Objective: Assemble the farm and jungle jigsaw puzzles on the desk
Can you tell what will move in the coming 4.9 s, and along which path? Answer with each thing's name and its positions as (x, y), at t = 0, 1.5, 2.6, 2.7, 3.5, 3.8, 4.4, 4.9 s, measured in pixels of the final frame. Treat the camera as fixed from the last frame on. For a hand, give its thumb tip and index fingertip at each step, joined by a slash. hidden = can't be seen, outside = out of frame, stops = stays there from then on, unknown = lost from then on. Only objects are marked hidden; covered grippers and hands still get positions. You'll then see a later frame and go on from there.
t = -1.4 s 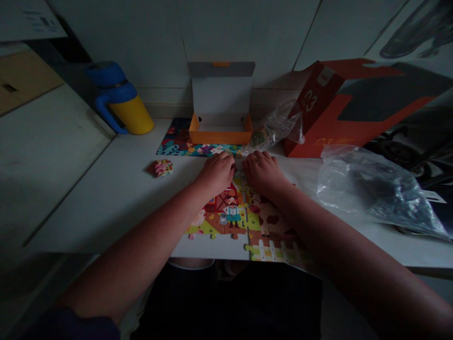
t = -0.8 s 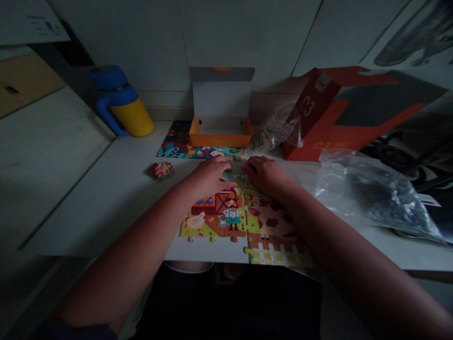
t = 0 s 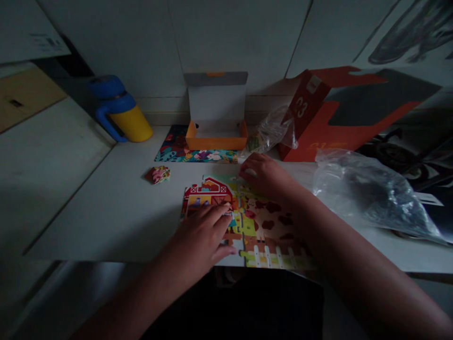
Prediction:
left hand: (234, 248)/(235, 219) (227, 241)/(236, 222) (236, 192)/(237, 195) (236, 191)/(238, 194) (238, 196)/(236, 193) (239, 196)/(237, 193) (241, 197)/(239, 194) (233, 179)/(232, 176)
right hand: (242, 173)/(241, 174) (248, 211)/(246, 208) (247, 208)/(246, 210) unknown

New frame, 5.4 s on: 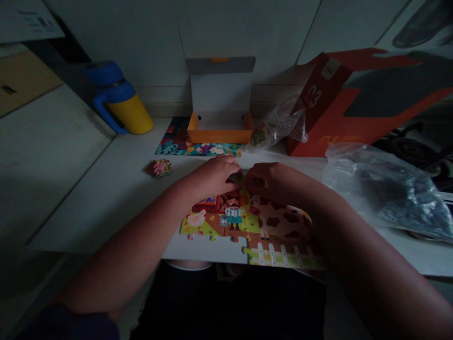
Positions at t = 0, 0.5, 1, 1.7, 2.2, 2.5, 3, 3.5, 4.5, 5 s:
farm jigsaw puzzle: (247, 212) (247, 212) (247, 212) (247, 212) (247, 212) (247, 212) (247, 212) (248, 209) (239, 192) (237, 194)
left hand: (239, 185)/(238, 181) (239, 183)/(239, 180) (236, 183)/(237, 184) (240, 198)/(242, 187) (242, 212)/(243, 183) (244, 221)/(242, 185) (264, 263)/(250, 210) (265, 259)/(272, 223) (255, 232)/(256, 204) (162, 173)/(153, 169)
right hand: (250, 188)/(247, 187) (249, 189)/(246, 189) (257, 192)/(250, 196) (252, 193)/(250, 193) (253, 206)/(249, 206) (255, 206)/(250, 206) (251, 204)/(252, 203) (262, 175)/(262, 176) (261, 174)/(257, 172) (260, 171)/(260, 170)

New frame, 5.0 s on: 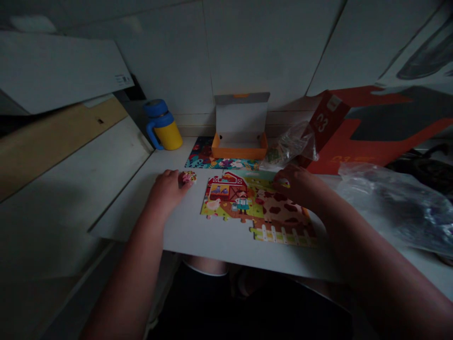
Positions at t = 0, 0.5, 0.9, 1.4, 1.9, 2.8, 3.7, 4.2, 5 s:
pink pig corner puzzle piece: (185, 178) (183, 176) (206, 229) (209, 225) stops
pink pig edge puzzle piece: hidden hidden (187, 178) (187, 178) (187, 178) (185, 185) (226, 231) (228, 230) (230, 229)
left hand: (190, 182)/(183, 178) (186, 182)/(177, 177) (210, 239)/(199, 236) (218, 236)/(204, 224) (217, 242)/(221, 224) (189, 192)/(189, 184) (231, 238)/(228, 230) (237, 244)/(232, 225) (238, 250)/(235, 232)

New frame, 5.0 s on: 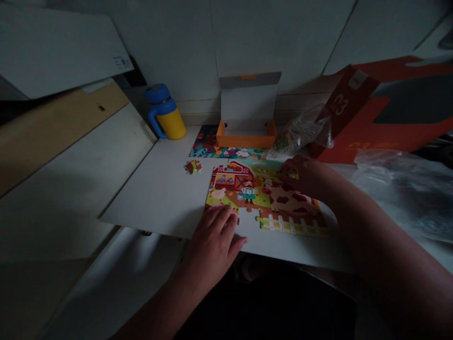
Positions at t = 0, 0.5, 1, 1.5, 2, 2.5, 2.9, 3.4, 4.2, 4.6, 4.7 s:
green and brown puzzle piece: (193, 166) (193, 167) (220, 190) (254, 218) hidden hidden hidden (250, 225) stops
pale blue corner puzzle piece: hidden hidden (194, 168) (194, 168) (194, 168) (194, 168) (194, 168) (193, 167) (226, 162) (248, 176) (247, 173)
left hand: (244, 238)/(241, 220) (194, 173)/(193, 165) (224, 196)/(221, 192) (262, 230)/(248, 226) (271, 253)/(264, 213) (275, 262)/(264, 214) (277, 271)/(266, 223) (194, 174)/(189, 167) (226, 172)/(225, 165) (250, 172)/(251, 171) (245, 169)/(245, 168)
right hand: (282, 176)/(282, 173) (282, 176)/(282, 174) (283, 177)/(281, 173) (282, 176)/(281, 172) (290, 168)/(284, 169) (293, 167)/(289, 168) (282, 175)/(279, 167) (280, 175)/(277, 171) (275, 168)/(271, 161) (269, 175)/(267, 174) (272, 172)/(270, 170)

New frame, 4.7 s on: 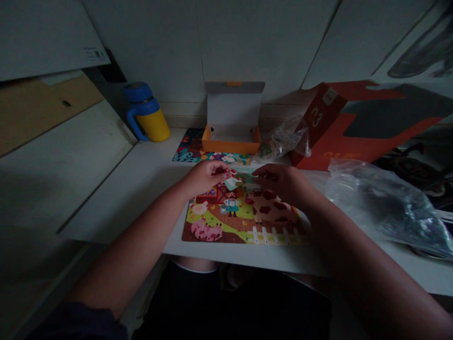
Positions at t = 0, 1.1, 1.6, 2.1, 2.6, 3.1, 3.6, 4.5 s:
farm jigsaw puzzle: (242, 206) (242, 206) (242, 206) (242, 206) (242, 206) (242, 206) (242, 206) (197, 208)
pale blue corner puzzle piece: (231, 181) (226, 176) (227, 172) (200, 168) (203, 170) (204, 171) (206, 171) (164, 173)
left hand: (230, 177)/(230, 176) (226, 169)/(224, 171) (224, 168)/(222, 168) (197, 160)/(208, 160) (209, 172)/(217, 164) (208, 173)/(218, 166) (208, 174)/(217, 169) (194, 233)/(200, 204)
right hand: (256, 179)/(254, 178) (278, 174)/(272, 167) (275, 175)/(271, 170) (271, 175)/(270, 171) (272, 175)/(272, 170) (271, 175)/(271, 171) (271, 176)/(271, 170) (246, 191)/(248, 194)

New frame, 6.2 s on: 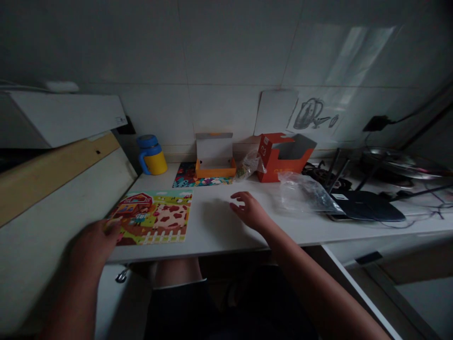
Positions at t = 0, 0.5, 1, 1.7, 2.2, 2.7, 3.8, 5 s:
small clear plastic bag: (248, 166) (247, 170) (252, 200) (257, 210) (257, 209) (255, 209) (238, 197) (248, 162)
stack of jungle puzzle pieces: (241, 173) (242, 173) (245, 200) (248, 209) (251, 207) (250, 207) (272, 228) (256, 211)
right hand: (232, 204)/(231, 199) (251, 168)/(252, 161) (261, 221)/(255, 216) (271, 223)/(259, 211) (254, 202)/(251, 197) (249, 201)/(246, 200) (264, 234)/(268, 215) (249, 222)/(253, 207)

